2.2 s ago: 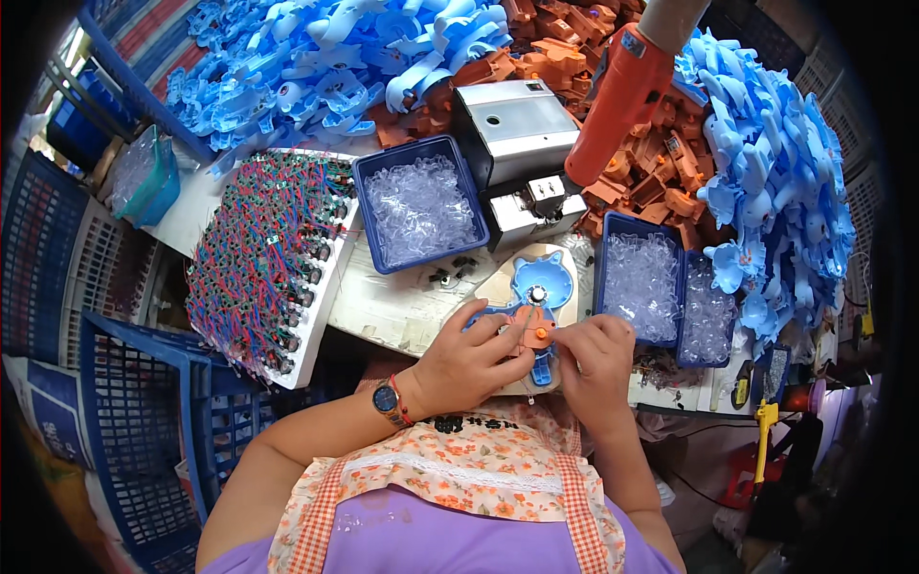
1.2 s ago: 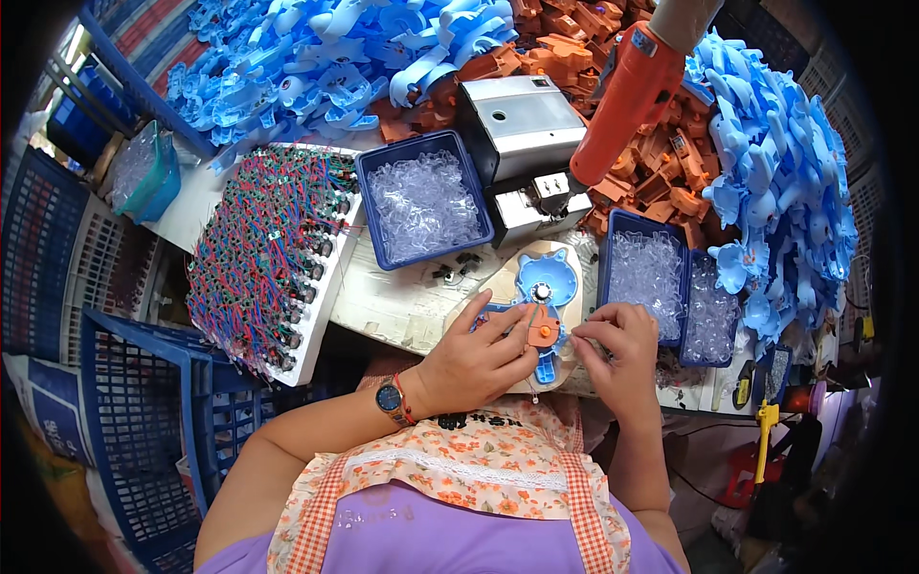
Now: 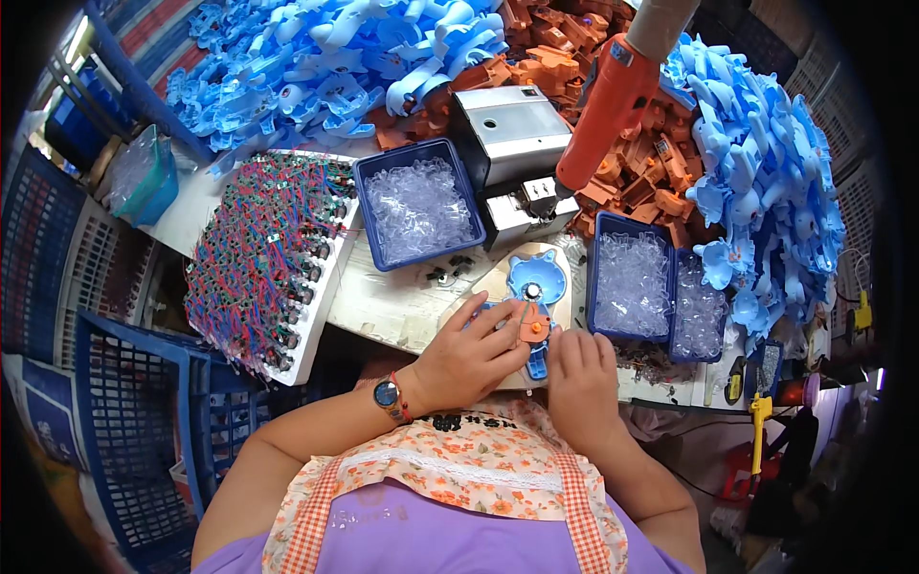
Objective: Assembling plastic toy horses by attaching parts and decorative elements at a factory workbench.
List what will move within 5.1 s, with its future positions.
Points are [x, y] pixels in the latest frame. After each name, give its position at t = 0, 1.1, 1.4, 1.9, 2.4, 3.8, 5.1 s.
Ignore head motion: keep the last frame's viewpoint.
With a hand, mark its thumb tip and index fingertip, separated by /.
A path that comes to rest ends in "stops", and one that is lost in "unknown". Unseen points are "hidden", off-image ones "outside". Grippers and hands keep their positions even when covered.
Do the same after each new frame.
blue toy horse body shell: hidden hidden hidden hidden hidden [808, 165] [634, 272]
left hand: [510, 361]/[524, 346] [485, 370]/[520, 353] [478, 360]/[511, 350] [474, 356]/[504, 343] [492, 362]/[521, 345] [469, 372]/[506, 359] [446, 456]/[493, 400]
right hand: [560, 367]/[558, 330] [712, 359]/[716, 352] [720, 362]/[726, 352] [716, 359]/[720, 350] [603, 352]/[601, 332] [801, 177]/[813, 154] [642, 332]/[643, 282]

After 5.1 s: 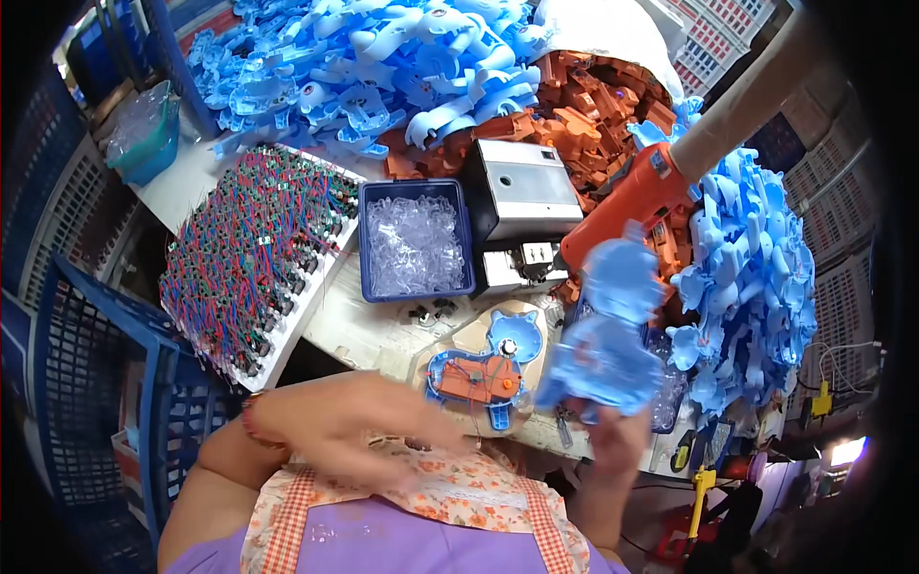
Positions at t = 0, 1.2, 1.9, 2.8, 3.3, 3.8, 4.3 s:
blue toy horse body shell: [606, 344] [426, 329] [456, 353] [455, 355] [494, 351] [472, 356] [481, 365]
left hand: [412, 497]/[461, 450] [426, 350]/[431, 326] [435, 387]/[433, 364] [444, 392]/[443, 359] [447, 368]/[452, 343] [459, 426]/[485, 409] [429, 416]/[439, 395]
right hand: [604, 401]/[612, 353] [472, 419]/[466, 406] [459, 396]/[458, 386] [460, 388]/[459, 382] [517, 361]/[540, 311] [516, 374]/[506, 348] [514, 405]/[507, 395]

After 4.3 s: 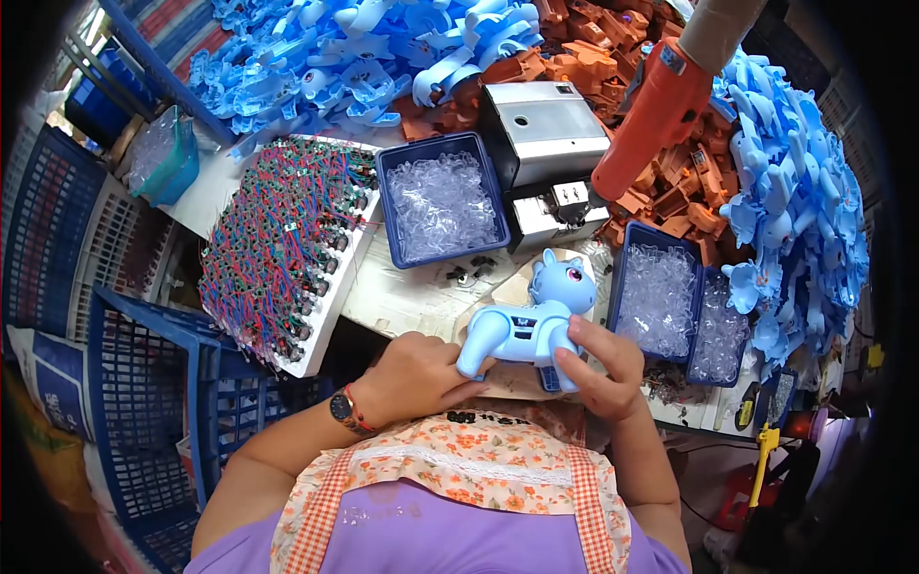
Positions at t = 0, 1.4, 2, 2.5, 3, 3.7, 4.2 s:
blue toy horse body shell: [528, 323] [535, 322] [528, 334] [546, 336] [544, 341] [546, 347] hidden
orange electric screwdriver: [653, 119] [653, 119] [653, 119] [653, 119] [644, 148] [668, 185] [657, 191]
left hand: [478, 382]/[488, 359] [470, 362]/[492, 312] [464, 372]/[485, 322] [554, 321]/[566, 279] stops
right hand: [566, 364]/[557, 354] [531, 391]/[557, 334] [515, 403]/[550, 344] [615, 156]/[675, 93] [605, 145]/[662, 108] [629, 175]/[640, 147] [609, 188]/[627, 158]

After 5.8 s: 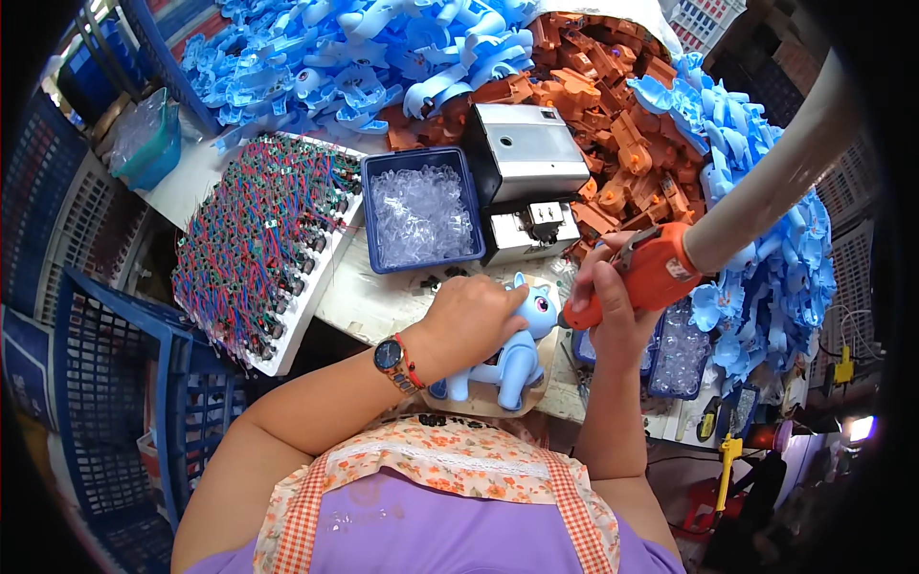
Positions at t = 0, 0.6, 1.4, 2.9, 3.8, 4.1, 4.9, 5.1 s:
blue toy horse body shell: [517, 352] [483, 336] [483, 336] [495, 348] [498, 346] [496, 344] [478, 362] [489, 354]
orange electric screwdriver: [639, 276] [635, 202] [600, 266] [666, 348] [657, 221] [638, 204] [539, 273] [566, 251]
left hand: [521, 327]/[524, 293] [449, 508]/[524, 455] outside [426, 376]/[465, 327] [451, 378]/[474, 331] [452, 378]/[466, 319] stops
right hand: [600, 264]/[614, 233] [609, 174]/[630, 156] [553, 266]/[565, 221] [630, 359]/[643, 289] [624, 181]/[648, 163] [602, 177]/[620, 153] [436, 297]/[457, 237] [496, 260]/[507, 204]

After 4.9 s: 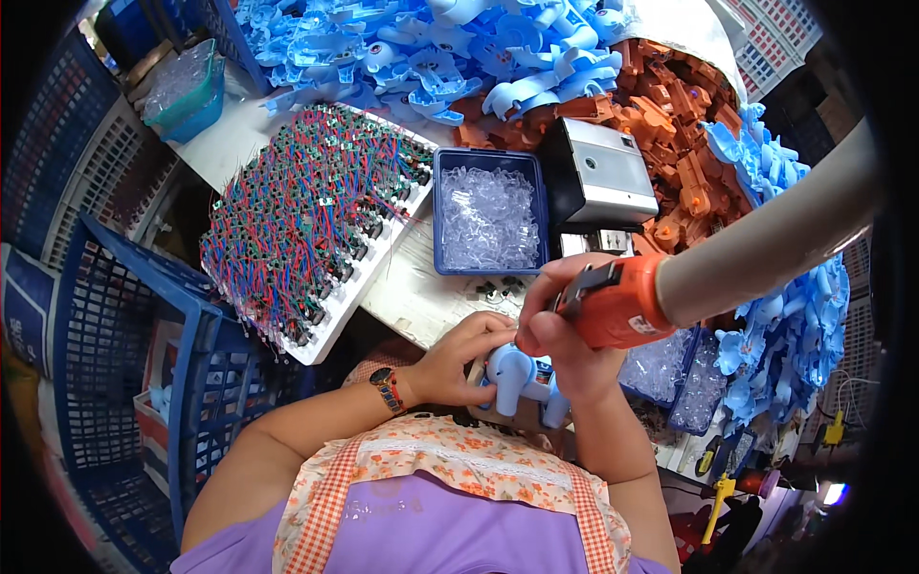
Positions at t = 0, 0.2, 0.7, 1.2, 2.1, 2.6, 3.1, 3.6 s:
blue toy horse body shell: [526, 376] [537, 369] [550, 361] [537, 380] [546, 365] stops
orange electric screwdriver: [610, 303] [643, 294] [700, 251] [636, 339] [698, 308] [736, 261] [712, 178] [712, 178]
clear plastic wing piece: hidden hidden hidden hidden hidden hidden [469, 192] [496, 224]
left hand: [493, 387]/[525, 334] [493, 384]/[524, 332] [496, 387]/[526, 332] [511, 409]/[528, 335] [510, 365]/[520, 330] [475, 194]/[481, 191] [477, 196]/[475, 191] [490, 210]/[487, 214]
right hand: [528, 320]/[554, 260] [595, 294]/[608, 237] [680, 215]/[693, 200] [596, 341]/[604, 255] [655, 267]/[654, 210] [702, 291]/[725, 253] [659, 335]/[664, 320] [659, 335]/[660, 323]

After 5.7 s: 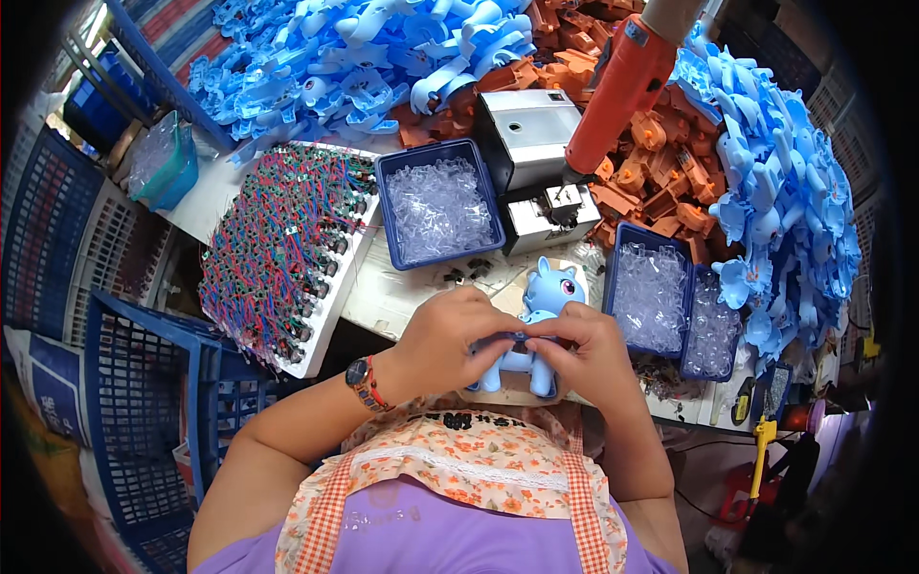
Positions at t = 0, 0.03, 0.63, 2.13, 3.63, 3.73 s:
blue toy horse body shell: [531, 337] [531, 337] [540, 318] [462, 289] [509, 298] [504, 302]
clear plastic wing piece: hidden hidden hidden [569, 323] [521, 339] [512, 342]
left hand: [504, 345]/[515, 326] [503, 346]/[514, 327] [506, 387]/[513, 338] [449, 341]/[467, 306] [492, 350]/[506, 301] [493, 355]/[506, 304]
right hand: [534, 349]/[529, 332] [534, 349]/[530, 332] [535, 364]/[528, 338] [578, 321]/[574, 307] [532, 352]/[529, 328] [524, 357]/[522, 336]

